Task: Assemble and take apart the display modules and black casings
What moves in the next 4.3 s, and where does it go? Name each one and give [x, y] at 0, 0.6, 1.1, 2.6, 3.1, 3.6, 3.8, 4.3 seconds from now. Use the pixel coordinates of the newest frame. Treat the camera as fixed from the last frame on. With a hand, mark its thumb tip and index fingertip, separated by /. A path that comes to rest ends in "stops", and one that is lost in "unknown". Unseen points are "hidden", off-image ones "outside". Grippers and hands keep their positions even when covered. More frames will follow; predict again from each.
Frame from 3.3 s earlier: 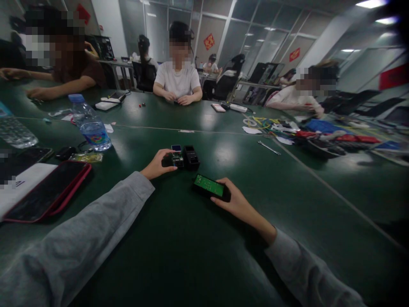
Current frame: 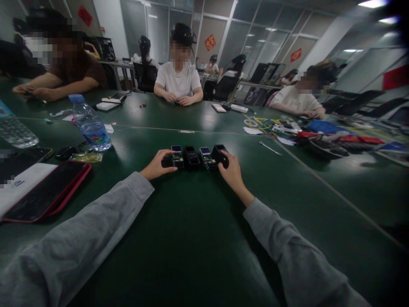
black casing: [220, 156] [221, 156] [220, 156] [317, 183] [338, 204] [372, 237] stops
right hand: [221, 163]/[223, 151] [220, 160]/[221, 151] [226, 158]/[224, 152] [316, 188]/[337, 176] unknown

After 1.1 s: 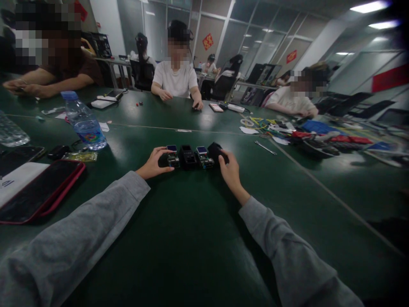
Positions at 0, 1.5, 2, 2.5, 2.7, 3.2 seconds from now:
black casing: [217, 154] [311, 181] [330, 201] [362, 233] stops
right hand: [223, 156]/[221, 150] [310, 186]/[330, 174] unknown

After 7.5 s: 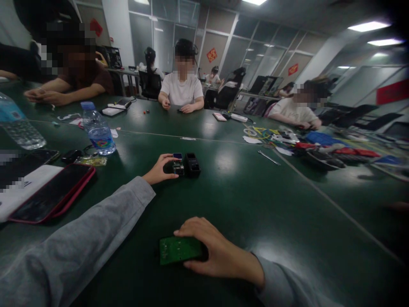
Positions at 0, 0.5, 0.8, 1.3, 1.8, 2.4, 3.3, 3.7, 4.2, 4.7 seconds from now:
black casing: [192, 165] [192, 165] [192, 164] [193, 165] [193, 165] [198, 164] [198, 164] [196, 167] [243, 190] [349, 241]
left hand: [177, 177]/[178, 160] [177, 178]/[178, 161] [178, 178]/[178, 160] [178, 177]/[179, 160] [177, 177]/[179, 160] [177, 178]/[178, 160] [177, 178]/[178, 160] [177, 178]/[179, 160] [177, 178]/[178, 160] [173, 163]/[175, 157]
right hand: [188, 274]/[175, 235] [195, 176]/[195, 164] [191, 173]/[191, 160] [191, 173]/[191, 160] [191, 174]/[192, 160] [198, 169]/[201, 158] [208, 164]/[205, 162] [195, 171]/[202, 160] unknown

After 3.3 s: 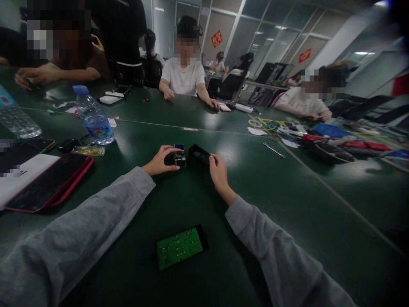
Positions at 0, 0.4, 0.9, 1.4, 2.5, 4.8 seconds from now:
display module with green circuit board: [180, 156] [180, 156] [180, 156] [180, 156] [189, 160] hidden
black casing: [201, 155] [199, 159] [251, 183] [373, 241] stops
left hand: [178, 170]/[180, 151] [179, 170]/[180, 151] [178, 170]/[180, 151] [174, 154]/[176, 148] [174, 154]/[176, 150] [176, 157]/[178, 155]
right hand: [211, 156]/[208, 154] [197, 163]/[205, 152] unknown

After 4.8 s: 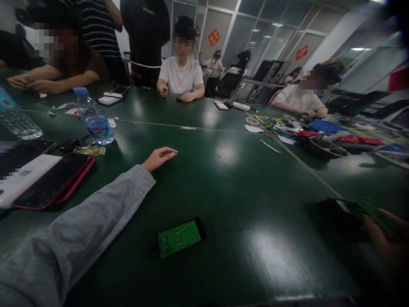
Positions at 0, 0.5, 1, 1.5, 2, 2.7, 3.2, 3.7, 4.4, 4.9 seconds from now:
display module with green circuit board: hidden hidden [336, 199] [194, 155] [185, 157] [182, 158] stops
black casing: [348, 220] [336, 208] [332, 203] [192, 158] [186, 160] stops

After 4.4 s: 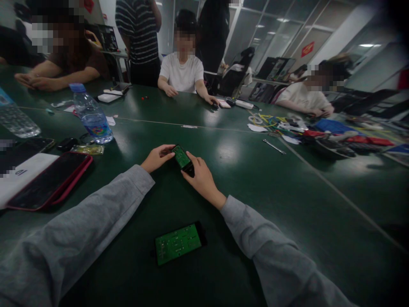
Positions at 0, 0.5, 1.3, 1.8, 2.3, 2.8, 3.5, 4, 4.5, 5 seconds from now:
display module with green circuit board: [181, 157] [181, 158] [183, 160] [182, 158] [182, 155] [182, 155] [182, 155] [182, 155] [184, 155] [189, 149]
black casing: [183, 161] [184, 161] [186, 160] [185, 159] [180, 160] [182, 158] [185, 157] [203, 150] stops
left hand: [175, 155]/[176, 146] [176, 159]/[177, 146] [175, 160]/[176, 151] [174, 160]/[176, 152] [171, 158]/[175, 151] [174, 160]/[177, 146] [175, 160]/[178, 148] [175, 160]/[178, 149] [176, 160]/[178, 154] [177, 162]/[180, 154]
right hand: [185, 172]/[187, 152] [181, 173]/[186, 153] [187, 170]/[186, 157] [191, 171]/[182, 158] [176, 179]/[175, 161] [179, 173]/[177, 156] [183, 170]/[180, 157] [201, 160]/[199, 149] [187, 168]/[185, 156] [191, 160]/[186, 151]

